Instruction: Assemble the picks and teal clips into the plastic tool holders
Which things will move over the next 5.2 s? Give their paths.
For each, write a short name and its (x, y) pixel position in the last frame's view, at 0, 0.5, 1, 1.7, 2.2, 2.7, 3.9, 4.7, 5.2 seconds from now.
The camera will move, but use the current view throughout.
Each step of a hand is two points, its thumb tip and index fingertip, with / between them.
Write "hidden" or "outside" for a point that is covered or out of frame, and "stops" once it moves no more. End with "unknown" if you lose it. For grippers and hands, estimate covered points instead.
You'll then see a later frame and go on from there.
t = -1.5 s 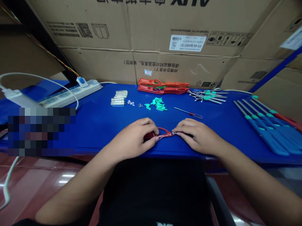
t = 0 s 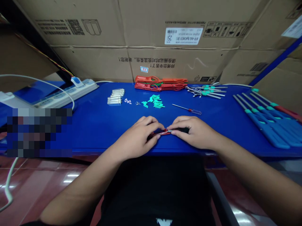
red plastic holder with metal rod: (162, 132) (162, 132) (162, 131) (159, 134) stops
left hand: (160, 136)/(166, 131) (159, 137)/(164, 133) (158, 136)/(162, 137) (156, 141)/(158, 142) (154, 138)/(155, 140) (153, 138)/(155, 141) (152, 137)/(154, 140) (153, 138)/(155, 140) (153, 139)/(156, 141)
right hand: (173, 131)/(165, 131) (171, 130)/(166, 132) (171, 131)/(167, 133) (167, 140)/(163, 139) (164, 139)/(162, 139) (161, 138)/(163, 140) (164, 141)/(160, 142) stops

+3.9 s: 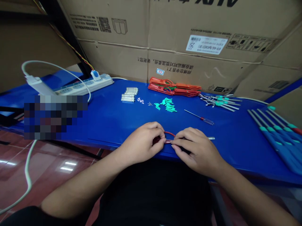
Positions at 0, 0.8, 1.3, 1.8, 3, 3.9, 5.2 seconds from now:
left hand: (164, 140)/(165, 143) (165, 141)/(166, 143) (165, 142)/(167, 144) (165, 144)/(170, 143) (164, 144)/(166, 145) (162, 142)/(165, 137) (163, 150)/(163, 152)

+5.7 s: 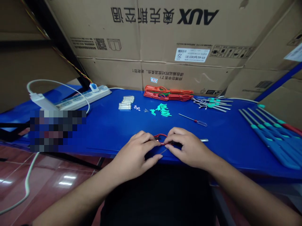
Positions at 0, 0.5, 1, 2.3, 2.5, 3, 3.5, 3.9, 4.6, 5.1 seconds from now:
left hand: (160, 157)/(163, 145) (161, 153)/(162, 145) (157, 148)/(159, 143) (156, 122)/(161, 115) (149, 91)/(149, 92) (153, 115)/(154, 115) (167, 107)/(162, 104) (164, 108)/(164, 108) (168, 101)/(165, 103) (166, 113)/(167, 110)
right hand: (168, 145)/(163, 146) (167, 145)/(164, 145) (167, 144)/(165, 146) (177, 121)/(174, 118) (183, 91)/(180, 92) (171, 112)/(169, 112) (170, 107)/(169, 105) (170, 108)/(166, 103) (168, 104)/(171, 106) (171, 107)/(164, 104)

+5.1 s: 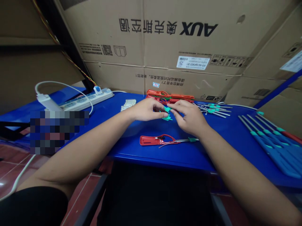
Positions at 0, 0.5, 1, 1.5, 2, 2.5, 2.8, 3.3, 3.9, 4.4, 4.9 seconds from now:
teal plastic clip: (168, 110) (168, 113) (167, 137) (165, 139) (166, 138) (165, 139) (165, 140) (163, 141) (162, 140) (160, 139) (165, 134)
left hand: (168, 117)/(168, 114) (170, 111)/(164, 116) (157, 138)/(156, 138) (158, 139)/(158, 138) (164, 146)/(160, 145) (165, 152)/(163, 153) (162, 151)/(162, 144) (156, 145)/(160, 139) (157, 144)/(162, 138) (157, 144)/(164, 137) (162, 138)/(165, 134)
right hand: (172, 111)/(165, 108) (171, 117)/(169, 116) (173, 138)/(171, 140) (171, 141)/(168, 143) (172, 141)/(170, 143) (172, 142)/(169, 144) (171, 143)/(169, 146) (170, 144)/(169, 147) (167, 145)/(166, 145) (161, 144)/(165, 145) (165, 137)/(170, 140)

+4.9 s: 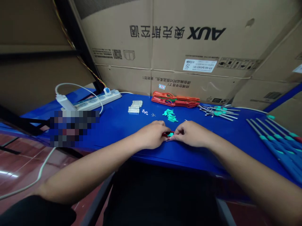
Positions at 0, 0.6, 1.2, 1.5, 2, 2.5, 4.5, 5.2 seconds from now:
red plastic holder with metal rod: (170, 137) (174, 132) stops
small translucent white cylinder: hidden hidden hidden hidden hidden (146, 108) (146, 114) (161, 117)
left hand: (167, 138)/(171, 135) (140, 110)/(140, 110) (141, 111)/(142, 111) (142, 111)/(143, 111) (145, 113)/(146, 113) (145, 111)/(147, 113) (147, 117)/(147, 115) (160, 117)/(165, 120)
right hand: (171, 137)/(175, 141) (172, 113)/(176, 116) (172, 112)/(173, 115) (171, 113)/(172, 117) (169, 116)/(170, 118) (168, 117)/(166, 118) (168, 118)/(173, 125) (167, 121)/(169, 125)

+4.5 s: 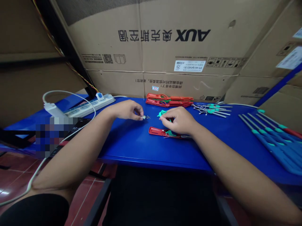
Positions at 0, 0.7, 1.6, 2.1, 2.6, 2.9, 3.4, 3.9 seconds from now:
small translucent white cylinder: (141, 117) (156, 119) (157, 122) (157, 123) (157, 127) (157, 131) stops
left hand: (142, 120)/(142, 118) (154, 119)/(160, 122) (156, 120)/(160, 124) (156, 123)/(160, 126) (153, 119)/(155, 120) (156, 126)/(156, 126) (160, 133)/(157, 130) (160, 133)/(157, 131)
right hand: (162, 119)/(167, 126) (162, 122)/(164, 126) (163, 125)/(167, 128) (163, 125)/(163, 128) (167, 128)/(166, 130) (167, 130)/(166, 132) (167, 132)/(166, 134) (164, 133)/(168, 132)

